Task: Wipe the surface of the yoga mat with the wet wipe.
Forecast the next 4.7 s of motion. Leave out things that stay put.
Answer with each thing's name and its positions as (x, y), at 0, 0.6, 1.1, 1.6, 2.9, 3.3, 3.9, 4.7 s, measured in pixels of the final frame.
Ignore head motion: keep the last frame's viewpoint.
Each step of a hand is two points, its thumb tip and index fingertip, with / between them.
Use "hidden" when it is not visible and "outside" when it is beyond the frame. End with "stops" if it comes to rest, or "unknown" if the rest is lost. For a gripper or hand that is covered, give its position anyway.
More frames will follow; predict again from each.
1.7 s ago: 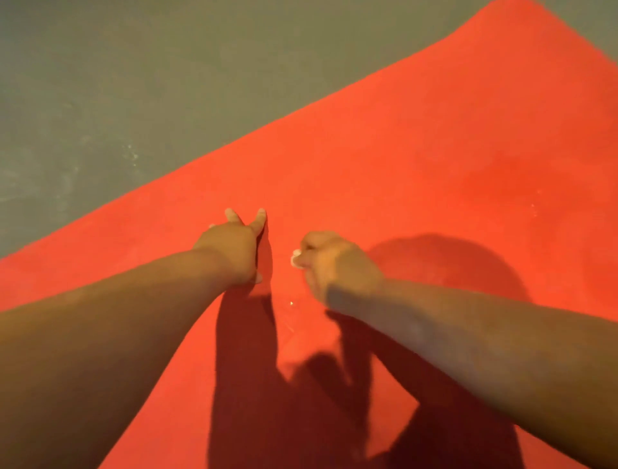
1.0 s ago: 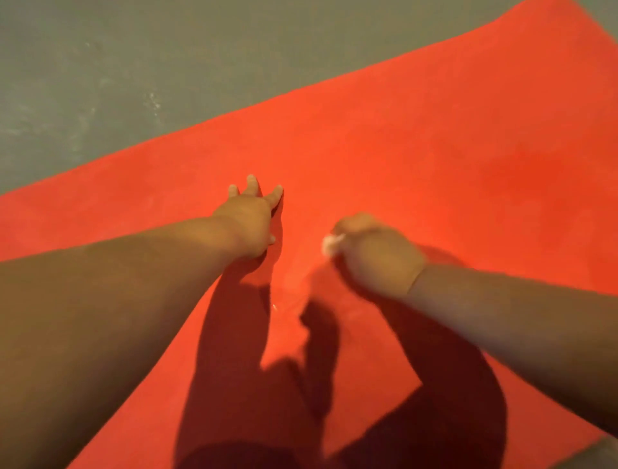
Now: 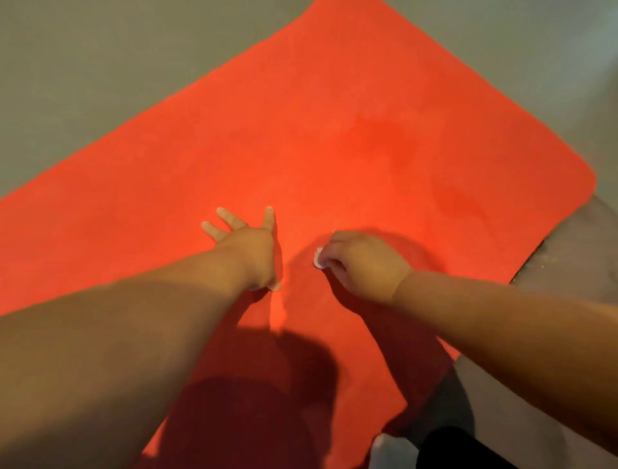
small crumpled white wet wipe: (319, 258) (363, 209) (348, 274) (415, 309) (475, 268) (411, 335) (410, 244) (455, 265)
left hand: (282, 285)/(262, 200) (284, 284)/(268, 200) (271, 289)/(287, 220) (380, 298)/(386, 222) (384, 306)/(387, 221) (390, 305)/(405, 241) (406, 244)/(402, 241) (454, 264)/(443, 259)
right hand: (328, 263)/(322, 270) (371, 208)/(365, 207) (350, 273)/(343, 270) (428, 311)/(419, 312) (485, 268)/(479, 266) (427, 333)/(408, 326) (506, 295)/(486, 260) (511, 293)/(493, 251)

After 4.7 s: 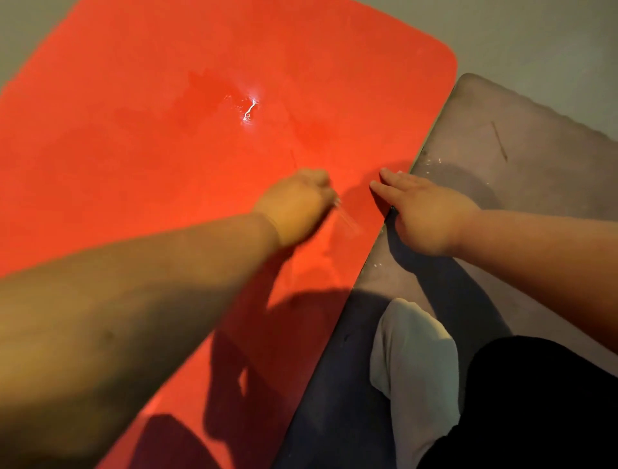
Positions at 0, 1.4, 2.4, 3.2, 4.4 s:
small crumpled white wet wipe: (336, 201) (341, 220) (352, 186) (365, 165) (332, 116)
left hand: (331, 201)/(325, 199) (334, 217)/(336, 214) (263, 238)/(235, 165) (248, 233)/(207, 155) (204, 202)/(142, 148)
right hand: (397, 211)/(372, 173) (387, 210)/(376, 188) (352, 192)/(360, 199) (376, 168)/(376, 170) (341, 112)/(341, 114)

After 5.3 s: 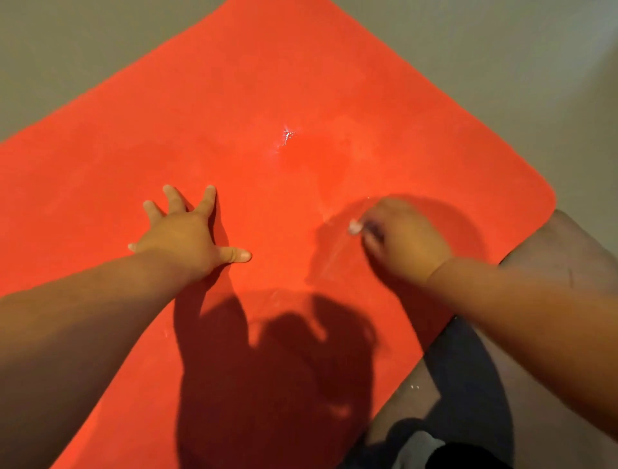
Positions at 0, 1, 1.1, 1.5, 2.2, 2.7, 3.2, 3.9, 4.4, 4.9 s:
small crumpled white wet wipe: (355, 227) (334, 307) (375, 242) (297, 277) (335, 137) (319, 122) (317, 113) (271, 132) (274, 117) (249, 117)
left hand: (251, 255)/(212, 183) (250, 255)/(217, 188) (247, 257)/(215, 188) (233, 252)/(188, 179) (231, 254)/(188, 176) (232, 256)/(190, 178) (231, 255)/(189, 177) (176, 258)/(119, 191) (176, 258)/(118, 192) (161, 267)/(119, 195)
right hand: (367, 229)/(368, 231) (345, 309)/(347, 310) (390, 244)/(386, 243) (312, 274)/(308, 275) (349, 138)/(349, 141) (332, 124)/(332, 125) (331, 110)/(329, 111) (285, 133)/(284, 136) (288, 118)/(287, 119) (260, 116)/(262, 117)

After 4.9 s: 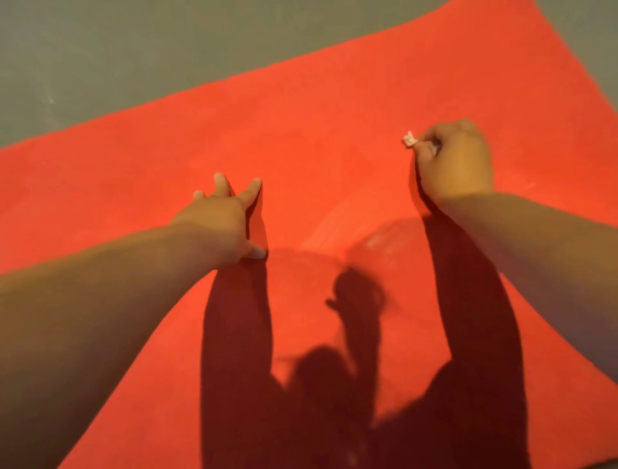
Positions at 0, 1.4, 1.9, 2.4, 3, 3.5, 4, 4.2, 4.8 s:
small crumpled white wet wipe: (409, 140) (286, 187) (254, 176) (249, 154) (277, 83) (253, 80) (257, 67) (316, 50) (303, 92)
left hand: (266, 255)/(259, 172) (234, 179)/(237, 147) (234, 180)/(222, 144) (233, 179)/(214, 143) stops
right hand: (424, 144)/(423, 144) (298, 186)/(297, 186) (264, 166)/(263, 164) (260, 148)/(264, 152) (289, 81)/(291, 84) (262, 78)/(266, 77) (266, 66)/(266, 67) (324, 57)/(324, 59) (317, 91)/(315, 89)

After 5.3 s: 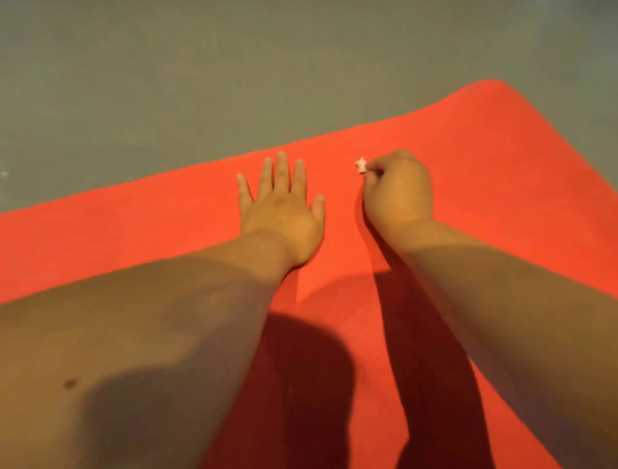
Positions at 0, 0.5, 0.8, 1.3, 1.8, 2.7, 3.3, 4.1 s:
small crumpled white wet wipe: (361, 165) (398, 126) (374, 130) (385, 125) (409, 128) (426, 118) (478, 118) (380, 183)
left hand: (319, 195)/(299, 156) (321, 196)/(308, 158) (320, 199)/(314, 163) (319, 196)/(312, 165) (326, 170)/(314, 160) (338, 172)/(331, 147) (340, 170)/(332, 144) (347, 172)/(348, 151)
right hand: (376, 172)/(371, 168) (411, 128)/(406, 127) (387, 131)/(384, 134) (400, 122)/(397, 131) (421, 128)/(419, 130) (438, 119)/(430, 118) (498, 119)/(493, 121) (395, 188)/(389, 189)

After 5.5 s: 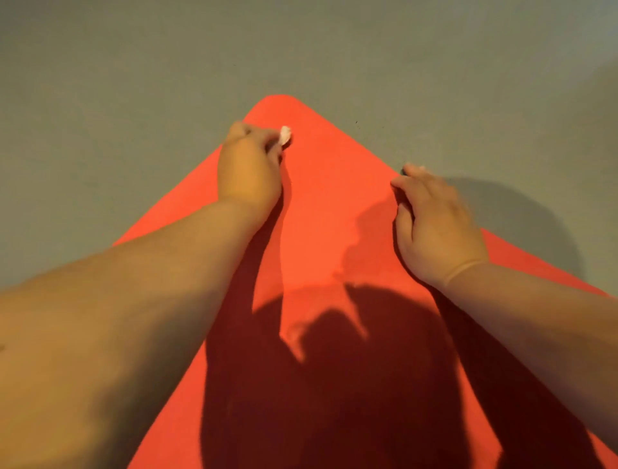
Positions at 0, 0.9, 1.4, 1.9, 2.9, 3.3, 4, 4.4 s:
small crumpled white wet wipe: (285, 135) (281, 134) (277, 180) (285, 208) (399, 288) (454, 327) (425, 375) (407, 406)
left hand: (270, 141)/(276, 133) (272, 131)/(272, 130) (270, 176)/(267, 174) (281, 205)/(273, 205) (334, 280)/(336, 250) (325, 294)/(320, 252) (321, 292)/(319, 252) (320, 290)/(318, 251)
right hand: (405, 206)/(397, 180) (407, 213)/(397, 179) (409, 211)/(398, 180) (421, 255)/(410, 216) (387, 311)/(393, 293) (457, 330)/(453, 310) (396, 398)/(395, 394) (423, 420)/(416, 411)

